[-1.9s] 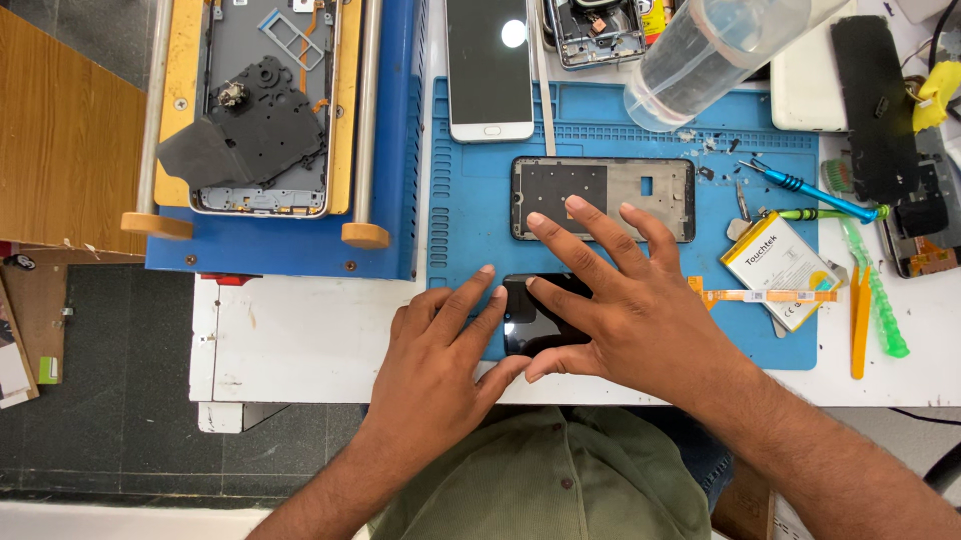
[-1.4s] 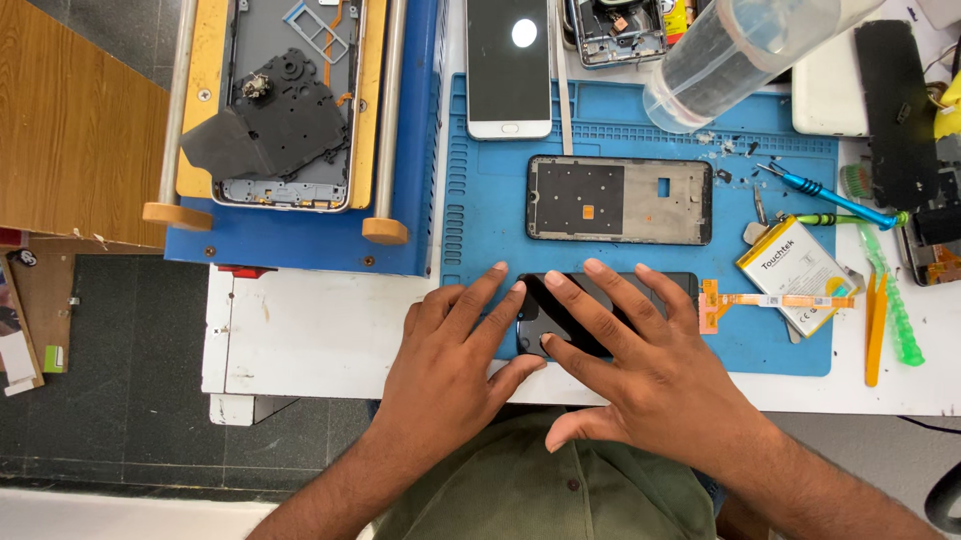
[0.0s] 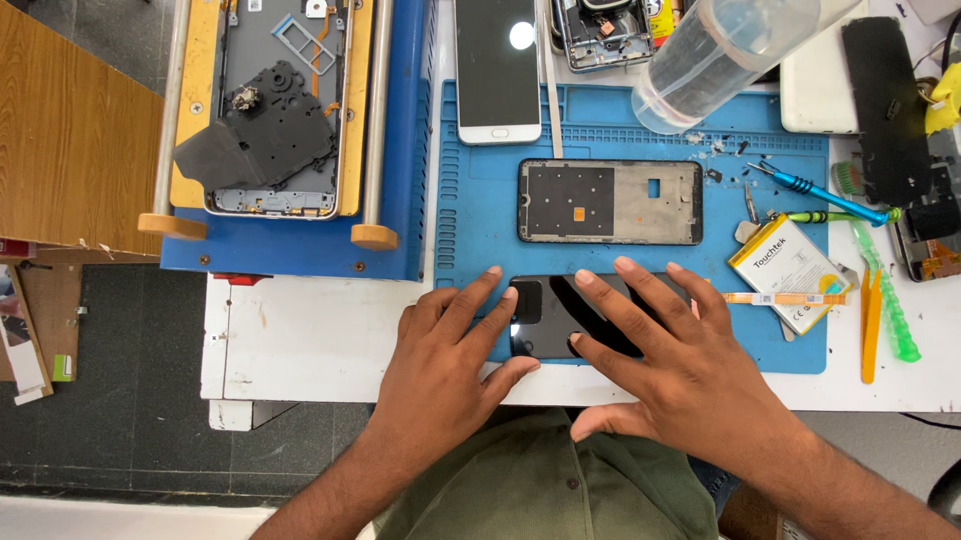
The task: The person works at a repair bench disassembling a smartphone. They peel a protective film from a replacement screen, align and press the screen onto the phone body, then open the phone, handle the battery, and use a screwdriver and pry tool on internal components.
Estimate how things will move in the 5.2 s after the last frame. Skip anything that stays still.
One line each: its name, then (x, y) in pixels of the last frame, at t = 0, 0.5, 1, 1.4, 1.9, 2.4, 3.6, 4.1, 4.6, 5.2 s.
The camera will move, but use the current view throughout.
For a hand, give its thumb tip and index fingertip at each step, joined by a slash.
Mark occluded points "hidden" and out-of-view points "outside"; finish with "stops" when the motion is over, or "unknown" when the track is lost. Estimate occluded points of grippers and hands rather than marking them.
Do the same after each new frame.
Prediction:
black replacement screen with flex cable: (598, 315) (598, 315) (598, 315) (598, 315) (599, 320) (598, 321) (667, 401) (657, 402) (651, 401) (633, 410)
left hand: (532, 371)/(507, 302) (530, 371)/(505, 300) (528, 369)/(505, 305) (490, 343)/(491, 325) (532, 377)/(496, 292) (532, 376)/(496, 282) (584, 418)/(592, 312) (575, 427)/(579, 316) (568, 434)/(573, 324) (560, 426)/(565, 324)
right hand: (575, 439)/(584, 348) (575, 435)/(588, 348) (681, 356)/(696, 322) (750, 340)/(731, 316) (655, 373)/(629, 341) (630, 342)/(632, 279) (727, 453)/(709, 372) (718, 459)/(700, 377) (702, 449)/(686, 381) (689, 445)/(655, 387)

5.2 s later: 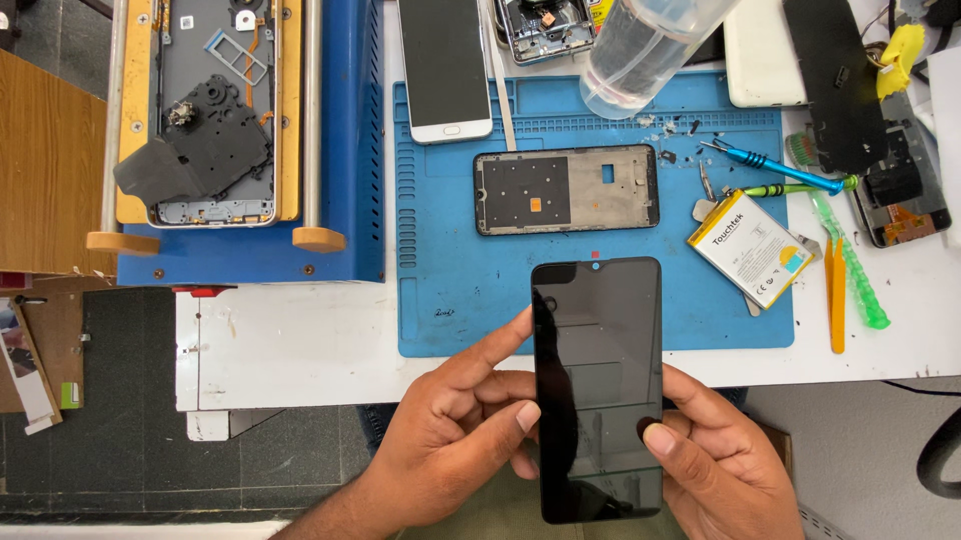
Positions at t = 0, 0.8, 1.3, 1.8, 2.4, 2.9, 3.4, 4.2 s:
black replacement screen with flex cable: (598, 390) (603, 386) (604, 393) (612, 395) (631, 382) (630, 388) (626, 406) (843, 415)
left hand: (527, 411)/(530, 310) (531, 415)/(535, 320) (525, 405)/(538, 325) (531, 366)/(543, 335) (536, 355)/(552, 358) (544, 365)/(554, 370) (544, 385)/(562, 393) (526, 425)/(569, 396)
right hand: (665, 423)/(632, 369) (659, 435)/(637, 379) (652, 424)/(639, 371) (640, 415)/(653, 356) (635, 432)/(674, 335) (635, 439)/(673, 340) (625, 475)/(664, 355) (906, 530)/(754, 371)

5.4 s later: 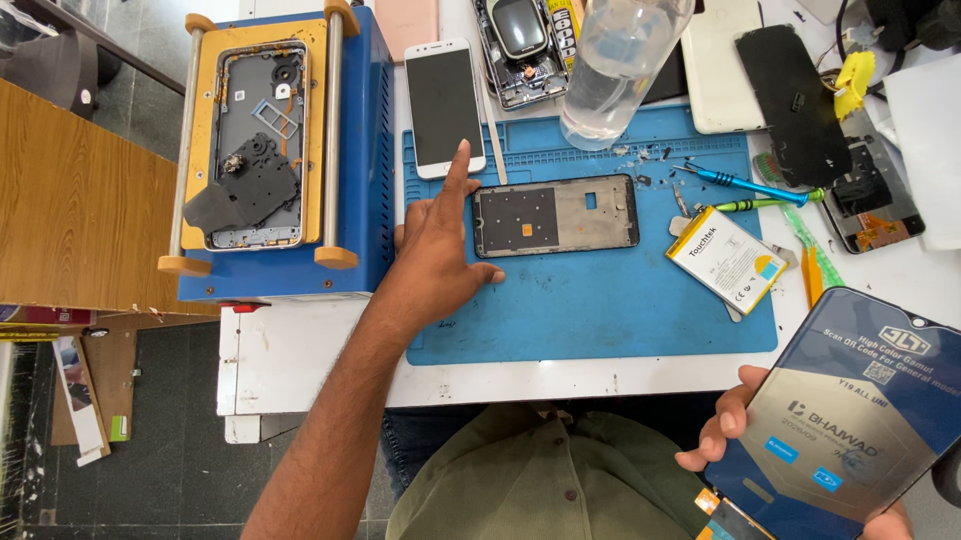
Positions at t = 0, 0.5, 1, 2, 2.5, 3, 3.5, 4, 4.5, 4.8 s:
black replacement screen with flex cable: (833, 420) (905, 394) (822, 346) (782, 347) (612, 335) (588, 345) (573, 341) (563, 339) (565, 342) (539, 344)
phone body frame with circuit board: (556, 216) (559, 245) (529, 320) (557, 362) (553, 351) (545, 356) (540, 358) (534, 359) hidden hidden
left hand: (505, 284)/(463, 149) (509, 291)/(421, 160) (465, 326)/(432, 197) (503, 373)/(470, 219) (513, 357)/(504, 225) (520, 363)/(517, 239) (526, 360)/(520, 244) (513, 363)/(515, 250) (488, 329)/(515, 249) (438, 269)/(490, 234)
right hand: (883, 517)/(753, 375) (953, 417)/(864, 332) (753, 416)/(786, 288) (693, 445)/(745, 302) (591, 441)/(634, 284) (568, 450)/(596, 299) (567, 451)/(590, 299) (558, 448)/(582, 295) (567, 467)/(581, 306) (593, 455)/(613, 388)

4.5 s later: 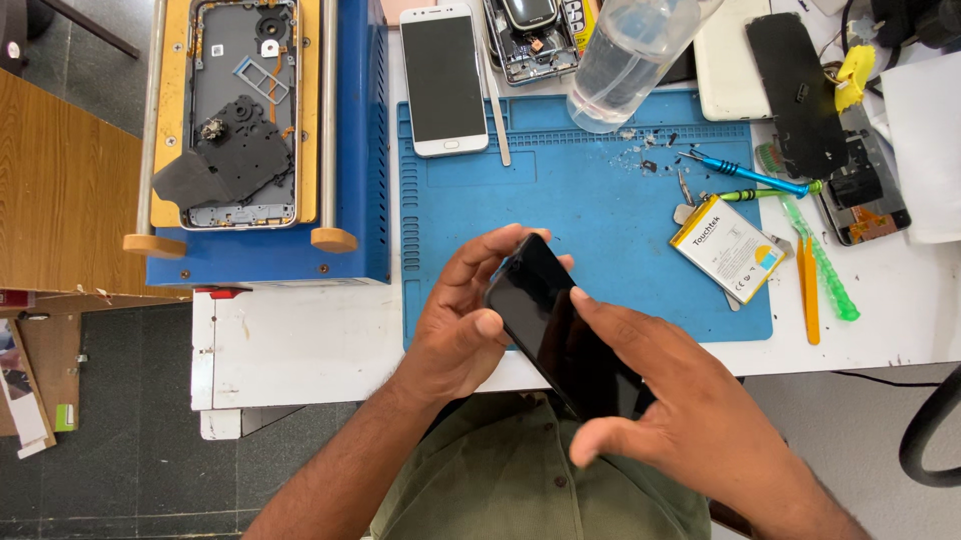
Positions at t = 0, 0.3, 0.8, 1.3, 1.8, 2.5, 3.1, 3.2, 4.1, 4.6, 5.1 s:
black replacement screen with flex cable: (568, 330) (542, 332) (542, 328) (556, 314) (563, 321) (563, 339) hidden hidden hidden hidden hidden
phone body frame with circuit board: hidden hidden hidden hidden hidden hidden (543, 303) (542, 296) (550, 287) (552, 287) (568, 307)
left hand: (493, 317)/(516, 234) (437, 254)/(488, 218) (435, 246)/(492, 212) (498, 269)/(505, 204) (488, 273)/(510, 221) (504, 289)/(520, 260) (469, 284)/(493, 213) (465, 261)/(512, 199) (484, 285)/(530, 201) (488, 281)/(534, 201) (488, 265)/(572, 210)
right hand: (568, 454)/(582, 293) (595, 442)/(620, 376) (610, 413)/(622, 403) (616, 397)/(630, 380) (638, 384)/(616, 355) (629, 392)/(611, 367) (605, 379)/(601, 353) (561, 405)/(577, 357) (544, 303)/(560, 274) (542, 299)/(546, 271) (574, 311)/(572, 265)

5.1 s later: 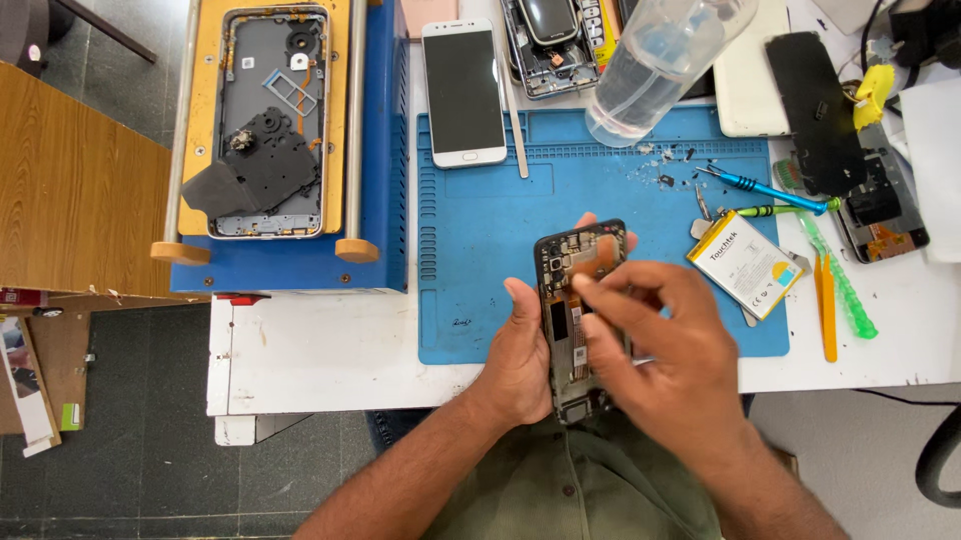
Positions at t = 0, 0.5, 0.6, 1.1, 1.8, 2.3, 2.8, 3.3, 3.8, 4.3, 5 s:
phone body frame with circuit board: (583, 321) (606, 343) (606, 340) (574, 262) (589, 265) (593, 270) (584, 261) (589, 264) (590, 268) (605, 290) (610, 298)
white and yellow Touchtek battery: (745, 266) (745, 266) (745, 266) (742, 264) (846, 302) (778, 327) (635, 288) (593, 285) (590, 289) (602, 310) (605, 320)
left hand: (505, 278)/(588, 224) (525, 277)/(633, 275) (529, 274)/(630, 268) (575, 267)/(588, 192) (586, 263)/(613, 194) (585, 256)/(619, 201) (563, 242)/(603, 198) (596, 280)/(610, 206) (599, 271)/(612, 206) (611, 297)/(637, 231) (618, 304)/(642, 251)
right hand: (588, 325)/(588, 280) (603, 301)/(613, 250) (602, 298)/(612, 249) (727, 297)/(770, 227) (854, 278)/(792, 247) (808, 293)/(673, 299) (667, 301)/(679, 250) (619, 302)/(638, 250) (604, 311)/(630, 266) (689, 246)/(680, 219) (672, 265)/(681, 226)

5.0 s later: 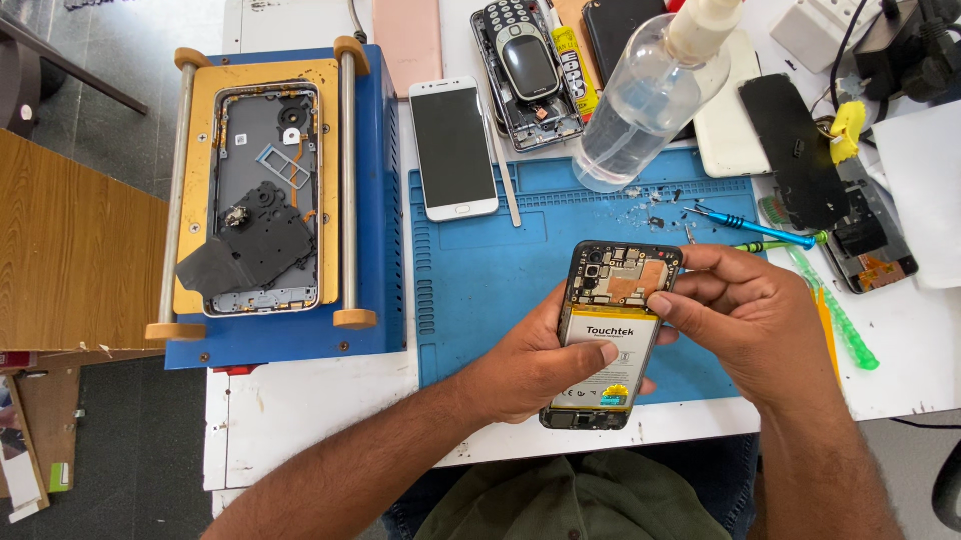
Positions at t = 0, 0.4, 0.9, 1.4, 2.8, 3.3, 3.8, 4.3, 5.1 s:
phone body frame with circuit board: (607, 334) (608, 334) (608, 334) (613, 342) (614, 352) (611, 352) (604, 348) (603, 350) (553, 294)
white and yellow Touchtek battery: (604, 359) (605, 358) (605, 358) (608, 364) (611, 375) (606, 375) (600, 367) (598, 372) (554, 312)
left hand: (615, 343)/(635, 287) (614, 342)/(630, 285) (612, 345)/(629, 289) (618, 350)/(636, 286) (620, 357)/(645, 291) (615, 352)/(638, 294) (609, 346)/(625, 281) (609, 349)/(627, 294) (561, 292)/(560, 215)
right hand: (665, 299)/(671, 259) (662, 300)/(667, 256) (664, 300)/(668, 257) (660, 307)/(685, 219) (677, 318)/(667, 254) (657, 322)/(654, 258) (681, 296)/(693, 278) (584, 376)/(586, 313) (560, 414)/(635, 295)

